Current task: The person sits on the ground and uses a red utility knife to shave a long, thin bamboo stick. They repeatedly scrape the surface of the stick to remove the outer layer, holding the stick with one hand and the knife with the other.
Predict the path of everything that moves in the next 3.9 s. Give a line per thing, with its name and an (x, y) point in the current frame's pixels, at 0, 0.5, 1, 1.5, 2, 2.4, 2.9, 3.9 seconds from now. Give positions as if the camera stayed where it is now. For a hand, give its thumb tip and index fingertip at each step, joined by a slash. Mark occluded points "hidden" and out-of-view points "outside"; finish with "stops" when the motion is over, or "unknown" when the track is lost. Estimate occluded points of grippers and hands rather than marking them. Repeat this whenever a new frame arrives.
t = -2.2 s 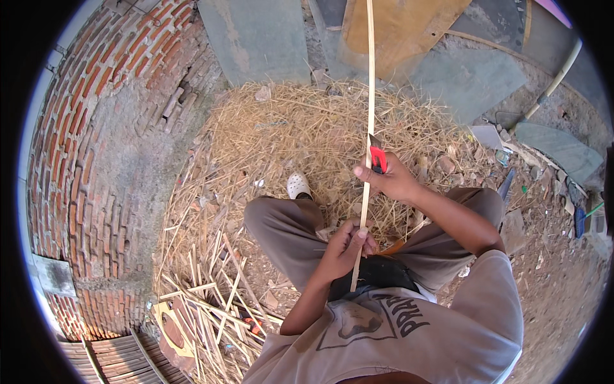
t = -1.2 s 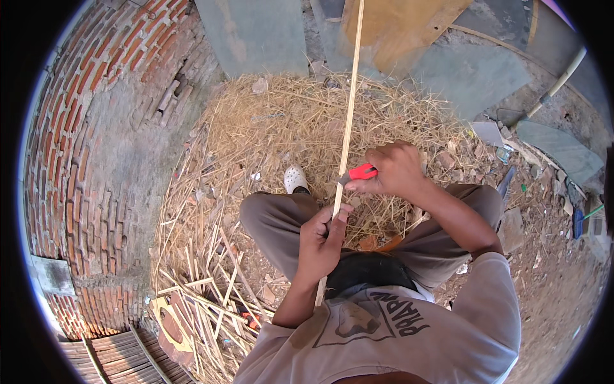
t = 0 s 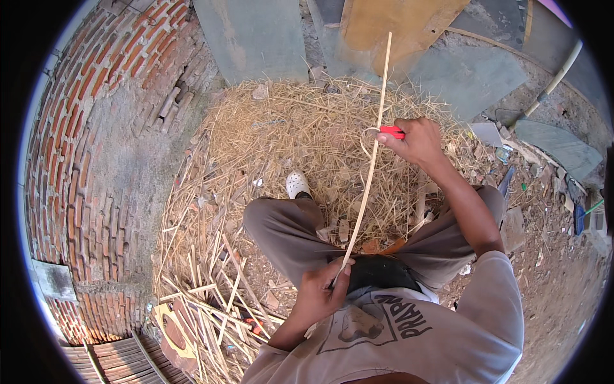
red utility knife: (391, 132) (405, 120) (376, 153) (373, 158) (407, 105) (384, 146) (372, 176) (363, 180)
long thin bamboo stick: (373, 163) (380, 177) (363, 186) (354, 184) (383, 192) (359, 194) (354, 201) (342, 198)
left hand: (347, 267)/(351, 259) (339, 287)/(346, 283) (355, 232)/(365, 230) (350, 238)/(349, 219) (358, 261)/(362, 242) (350, 260)/(350, 241) (347, 267)/(349, 253) (331, 241)/(346, 234)
right hand: (375, 139)/(402, 137) (393, 116)/(409, 129) (352, 169)/(365, 175) (358, 176)/(389, 164) (383, 119)/(408, 127) (367, 159)/(396, 153) (360, 182)/(387, 170) (349, 202)/(378, 185)

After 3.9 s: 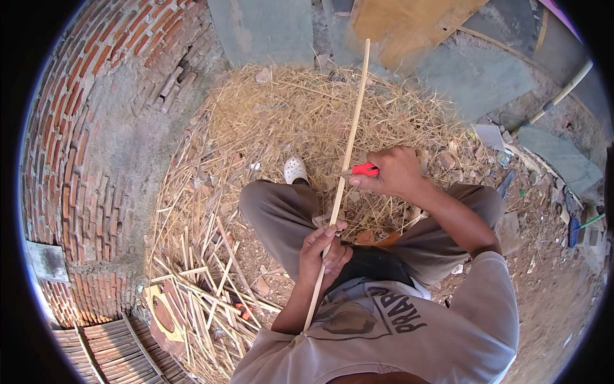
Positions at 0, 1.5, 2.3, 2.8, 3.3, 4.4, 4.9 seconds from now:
red utility knife: (364, 170) (366, 174) (381, 129) (392, 117) (404, 106) (369, 157) (376, 128)
long thin bamboo stick: (342, 187) (344, 182) (349, 191) (359, 183) (367, 190) (354, 142) (358, 146)
left hand: (328, 230)/(344, 224) (331, 237)/(346, 229) (335, 247)/(350, 236) (334, 257)/(351, 247) (353, 232)/(365, 223) (340, 214)/(351, 220) (344, 217)/(354, 218)
right hand: (349, 192)/(379, 177) (349, 197)/(379, 175) (366, 137)/(391, 136) (422, 77)/(426, 103) (383, 109)/(395, 122) (352, 177)/(379, 168) (359, 146)/(386, 145)

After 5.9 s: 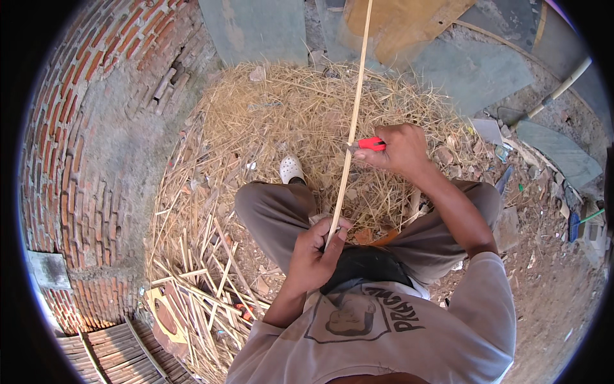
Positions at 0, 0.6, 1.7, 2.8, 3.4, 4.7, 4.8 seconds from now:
red utility knife: (370, 144) (374, 131) hidden (397, 116) (388, 131) (377, 192) (378, 192)
long thin bamboo stick: (351, 139) (354, 151) (358, 148) (225, 123) hidden (308, 256) (308, 256)
left hand: (344, 234)/(350, 230) (344, 245)/(352, 241) (335, 258)/(343, 258) (234, 160)/(248, 166) (271, 238)/(276, 242) (251, 281)/(248, 287) (250, 282)/(246, 288)
right hand: (357, 148)/(387, 142) (360, 141)/(387, 141) (395, 100)/(404, 121) (378, 124)/(388, 134) (377, 140)/(388, 149) (370, 200)/(378, 208) (370, 200)/(377, 208)

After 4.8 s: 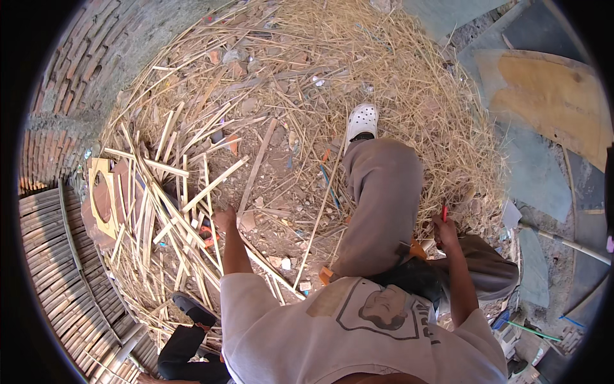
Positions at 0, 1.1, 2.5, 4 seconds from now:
red utility knife: (445, 212) (445, 221) (566, 258) (500, 221)
wider flat bamboo strip: (257, 166) (279, 192) (555, 279) (562, 212)
left hand: (230, 205)/(219, 209) (268, 182)/(272, 181) (458, 251)/(455, 237) (496, 232)/(486, 234)
right hand: (434, 213)/(434, 224) (436, 223)/(433, 233) (574, 242)/(568, 250) (498, 228)/(498, 226)

